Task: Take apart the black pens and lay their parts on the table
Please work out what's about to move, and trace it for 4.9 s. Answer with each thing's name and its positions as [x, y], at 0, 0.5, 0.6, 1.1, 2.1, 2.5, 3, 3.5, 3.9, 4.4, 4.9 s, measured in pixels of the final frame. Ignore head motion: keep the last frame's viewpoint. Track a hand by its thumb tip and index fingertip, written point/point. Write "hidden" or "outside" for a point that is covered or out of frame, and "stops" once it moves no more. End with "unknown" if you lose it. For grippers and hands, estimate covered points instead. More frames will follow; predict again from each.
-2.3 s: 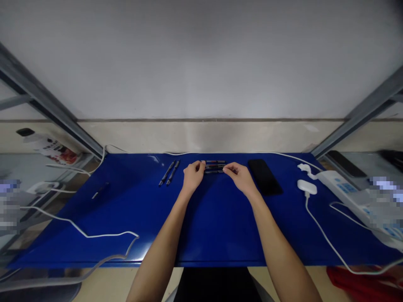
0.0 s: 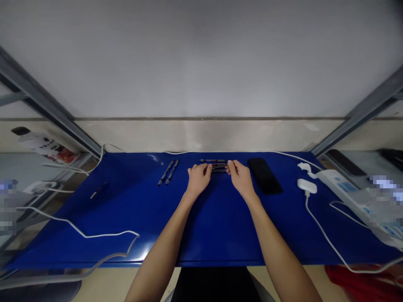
black pen grip section: hidden hidden hidden [235, 158] [228, 163] [224, 166] [223, 170] [221, 170] [220, 170] hidden hidden
left hand: [211, 165]/[210, 174] [210, 165]/[210, 174] [209, 164]/[210, 174] [209, 164]/[208, 174] [209, 164]/[208, 173] [211, 165]/[210, 173] [221, 172]/[223, 170] [217, 168]/[218, 173] [218, 169]/[220, 172] [221, 172]/[222, 173] [221, 172]/[222, 171]
right hand: [229, 162]/[227, 169] [234, 162]/[234, 164] [237, 164]/[240, 164] [236, 162]/[237, 162] [235, 160]/[232, 160] [229, 163]/[227, 162] [225, 164]/[227, 176] [222, 167]/[224, 175] stops

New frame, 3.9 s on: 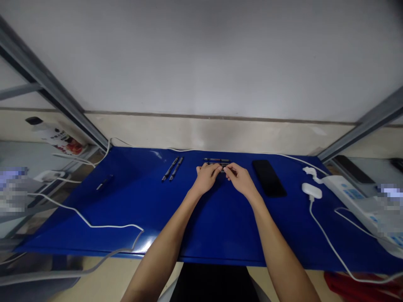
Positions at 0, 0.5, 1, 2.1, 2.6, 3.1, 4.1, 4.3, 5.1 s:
black pen: [220, 168] [220, 168] [220, 168] [214, 162] [237, 170] [236, 176] [237, 174] stops
left hand: [222, 168]/[223, 172] [225, 171]/[225, 172] [225, 172]/[226, 170] [210, 155]/[212, 159] [233, 172]/[232, 180] [231, 170]/[234, 183] [221, 163]/[232, 177] stops
right hand: [226, 167]/[227, 174] [226, 167]/[228, 175] [226, 167]/[229, 176] [228, 165]/[223, 164] [254, 154]/[240, 160] [257, 156]/[251, 170] [258, 157]/[254, 170] stops

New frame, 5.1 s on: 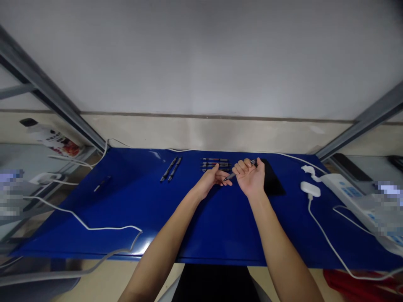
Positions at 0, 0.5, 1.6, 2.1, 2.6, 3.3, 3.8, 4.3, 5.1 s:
black pen: [237, 173] [237, 174] [236, 174] [237, 173] [236, 173] [237, 173] [236, 173] [211, 158] [195, 157]
left hand: [219, 163]/[231, 177] [220, 162]/[231, 177] [219, 163]/[231, 177] [220, 162]/[231, 177] [220, 163]/[231, 178] [220, 163]/[231, 178] [229, 170]/[231, 179] [201, 153]/[204, 153] [199, 156]/[199, 154]
right hand: [255, 157]/[253, 169] [257, 157]/[254, 169] [255, 157]/[253, 169] [256, 157]/[254, 169] [256, 157]/[253, 169] [256, 157]/[252, 169] [259, 155]/[250, 166] [230, 161]/[223, 168] [213, 176]/[215, 184]

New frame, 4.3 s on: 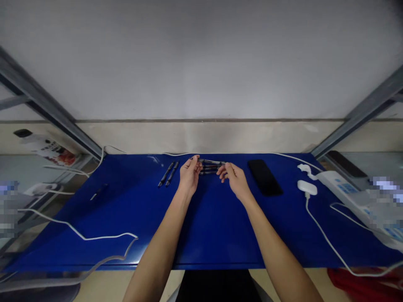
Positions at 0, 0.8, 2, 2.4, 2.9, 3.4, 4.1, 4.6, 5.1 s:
black pen: [207, 161] [192, 161] [181, 174] stops
black pen grip section: hidden hidden hidden hidden hidden [219, 171] [220, 171] [221, 169] [240, 166]
left hand: [198, 157]/[200, 157] [196, 160]/[196, 158] [214, 175]/[213, 171] [215, 174]/[216, 172] [214, 172]/[212, 175] [214, 171]/[213, 177] [215, 171]/[215, 173] [214, 170]/[213, 173] [206, 166]/[204, 174]
right hand: [226, 164]/[220, 171] [211, 179]/[213, 188] [220, 177]/[218, 177] [221, 175]/[216, 174] [216, 176]/[214, 177] [220, 172]/[220, 171] [222, 169]/[220, 164] [223, 168]/[223, 164] [239, 163]/[238, 163]

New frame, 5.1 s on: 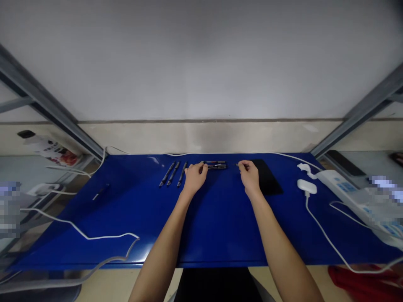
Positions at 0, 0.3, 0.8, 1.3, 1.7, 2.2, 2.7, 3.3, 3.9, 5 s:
right hand: [239, 162]/[238, 162] [235, 167]/[235, 166] [228, 162]/[223, 173] [224, 167]/[224, 171] [227, 165]/[227, 173] [225, 167]/[225, 171] [226, 166]/[225, 171] [226, 167]/[225, 169] [227, 165]/[226, 174] [227, 166]/[226, 173]

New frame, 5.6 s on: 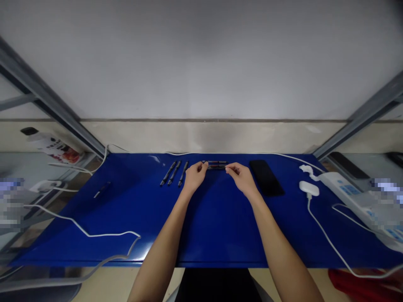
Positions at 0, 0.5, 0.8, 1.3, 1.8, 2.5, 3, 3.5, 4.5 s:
black pen grip section: hidden hidden hidden hidden [239, 172] [230, 166] [225, 171] stops
left hand: [208, 162]/[203, 173] [208, 162]/[203, 173] [208, 163]/[205, 174] [217, 170]/[217, 175] [216, 169]/[215, 173] [216, 169]/[215, 172] [225, 176]/[224, 172] [223, 173]/[221, 172] [219, 170]/[219, 171]
right hand: [227, 167]/[226, 170] [228, 166]/[226, 172] [228, 166]/[227, 170] [224, 167]/[222, 174] [239, 172]/[237, 170] [232, 163]/[231, 165] [225, 166]/[223, 166] [224, 168]/[224, 170] [221, 170]/[221, 170]

